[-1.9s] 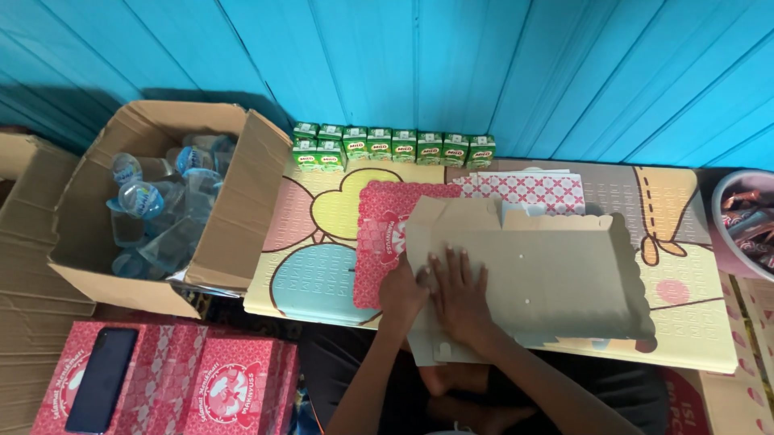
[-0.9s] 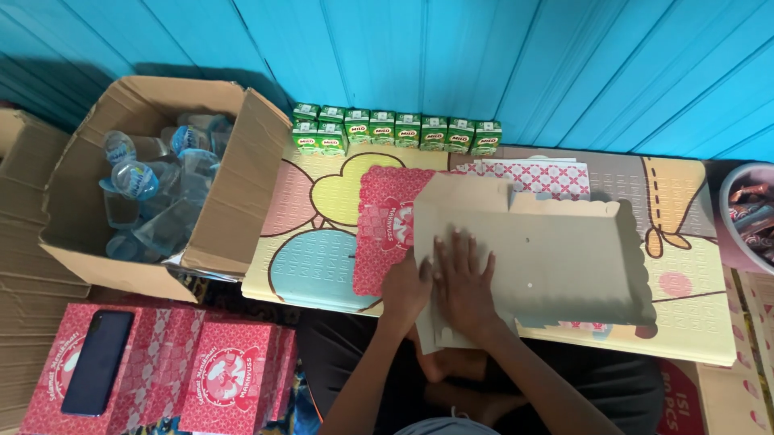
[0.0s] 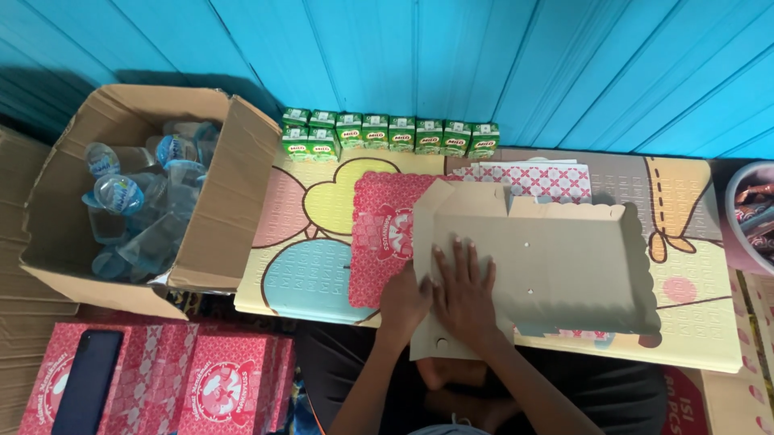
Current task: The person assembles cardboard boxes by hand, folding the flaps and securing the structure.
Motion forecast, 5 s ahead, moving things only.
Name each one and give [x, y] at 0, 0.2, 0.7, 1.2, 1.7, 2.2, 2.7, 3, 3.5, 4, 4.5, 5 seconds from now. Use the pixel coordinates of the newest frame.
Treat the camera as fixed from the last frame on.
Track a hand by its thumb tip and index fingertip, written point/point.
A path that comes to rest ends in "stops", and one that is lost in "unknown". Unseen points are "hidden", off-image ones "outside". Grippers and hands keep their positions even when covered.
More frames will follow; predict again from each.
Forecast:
left hand: [430, 279]/[415, 257] [431, 283]/[419, 261] [430, 280]/[416, 257] [431, 278]/[416, 253] [429, 278]/[412, 253] [434, 286]/[421, 274] [426, 294]/[412, 268] [428, 296]/[414, 275] [430, 299]/[418, 274] [431, 299]/[419, 276] [430, 301]/[418, 279] [433, 299]/[410, 276]

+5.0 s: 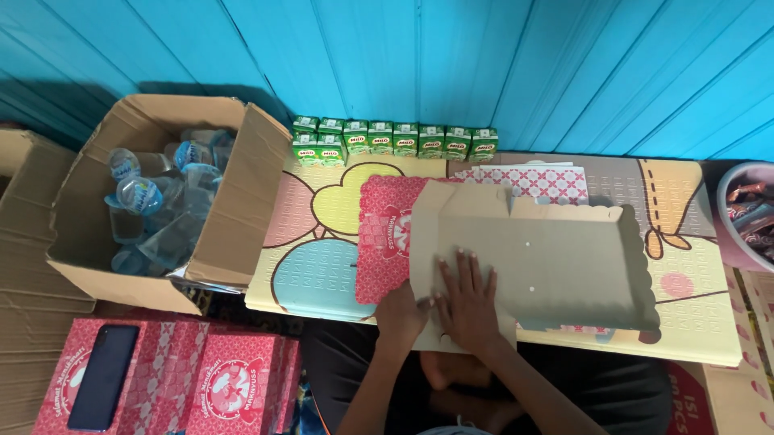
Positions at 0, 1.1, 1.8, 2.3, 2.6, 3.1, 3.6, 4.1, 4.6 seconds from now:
flat cardboard box blank with scalloped flaps: [524, 267] [520, 267] [520, 265] [522, 262] [521, 262] [524, 271] [524, 275] [508, 282] [414, 278]
left hand: [435, 298]/[412, 276] [431, 240]/[408, 225] [433, 206]/[414, 199] [437, 208]/[417, 205] [435, 206]/[419, 203] [435, 210]/[417, 204] [429, 232]/[408, 219] [397, 282]/[382, 267] [333, 356]/[318, 349]
right hand: [438, 293]/[445, 258] [437, 261]/[441, 228] [436, 258]/[441, 226] [438, 255]/[444, 223] [438, 255]/[442, 223] [441, 263]/[446, 231] [441, 284]/[443, 249] [431, 335]/[432, 294] [397, 413]/[394, 374]

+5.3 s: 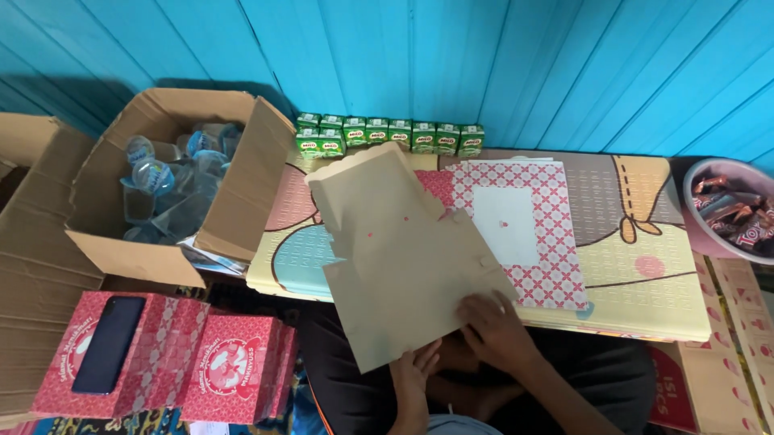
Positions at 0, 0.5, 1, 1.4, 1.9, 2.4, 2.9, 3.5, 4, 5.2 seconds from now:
left hand: [401, 344]/[401, 337] [455, 367]/[454, 363] [427, 343]/[423, 318] [436, 338]/[435, 311] [447, 324]/[446, 305] [434, 285]/[427, 262] [430, 272]/[426, 239] stops
right hand: [466, 330]/[460, 311] [475, 318]/[461, 293] [475, 314]/[462, 292] [482, 300]/[473, 281] [479, 303]/[467, 285] [477, 307]/[460, 288] [463, 317]/[445, 303] [451, 333]/[431, 315] [427, 355]/[420, 322] [496, 293]/[483, 271]

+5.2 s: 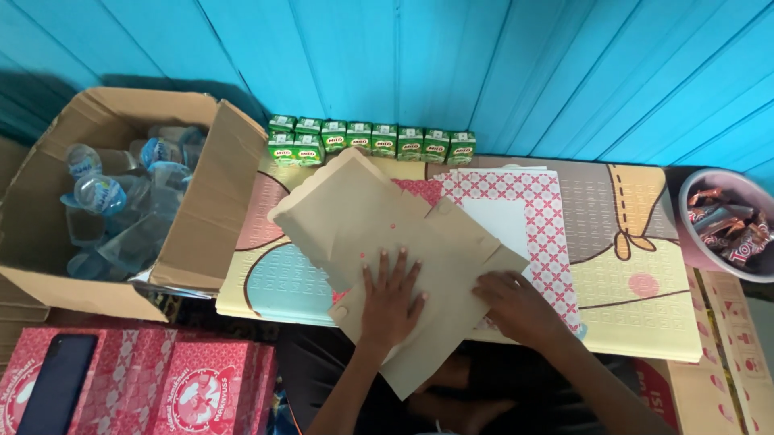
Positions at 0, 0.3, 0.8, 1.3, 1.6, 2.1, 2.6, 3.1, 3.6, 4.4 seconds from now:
left hand: [424, 296]/[417, 261] [425, 294]/[418, 259] [426, 293]/[420, 260] [426, 294]/[420, 260] [426, 294]/[419, 260] [426, 295]/[419, 261] [421, 289]/[414, 256] [416, 271]/[404, 237] stops
right hand: [490, 315]/[476, 291] [500, 307]/[480, 285] [505, 307]/[477, 284] [489, 318]/[471, 294] [479, 328]/[464, 302] [473, 330]/[456, 311] [464, 332]/[446, 316] [445, 349]/[428, 328] [423, 378]/[417, 343] [422, 371]/[403, 352]

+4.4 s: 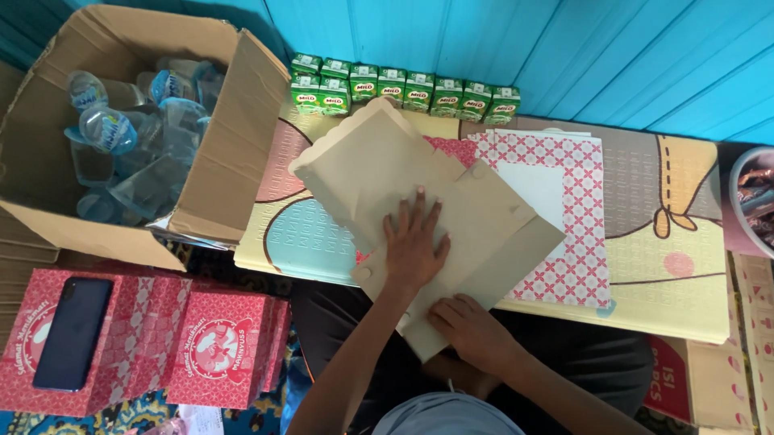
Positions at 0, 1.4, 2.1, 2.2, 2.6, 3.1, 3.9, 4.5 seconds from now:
right hand: [449, 336]/[429, 316] [504, 296]/[493, 266] [523, 276]/[509, 253] [523, 276]/[508, 253] [515, 276]/[498, 260] [499, 301]/[481, 278] [477, 316]/[459, 298] [470, 333]/[448, 312]

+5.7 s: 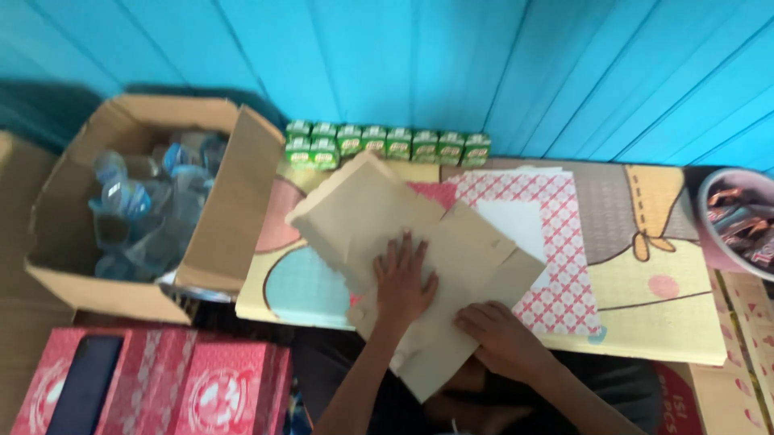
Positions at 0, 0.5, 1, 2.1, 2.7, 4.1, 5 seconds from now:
flat cardboard box blank with scalloped flaps: [403, 255] [403, 255] [405, 253] [410, 251] [408, 248] [359, 285] [359, 285]
left hand: [436, 274]/[424, 239] [437, 271]/[426, 238] [466, 282]/[458, 245] [483, 281]/[488, 251] [435, 297]/[434, 278] [358, 421]/[348, 403] [358, 426]/[350, 413]
right hand: [475, 346]/[457, 321] [511, 311]/[497, 279] [512, 312]/[494, 285] [506, 294]/[488, 281] [502, 311]/[479, 290] outside/[280, 415] outside/[270, 433]

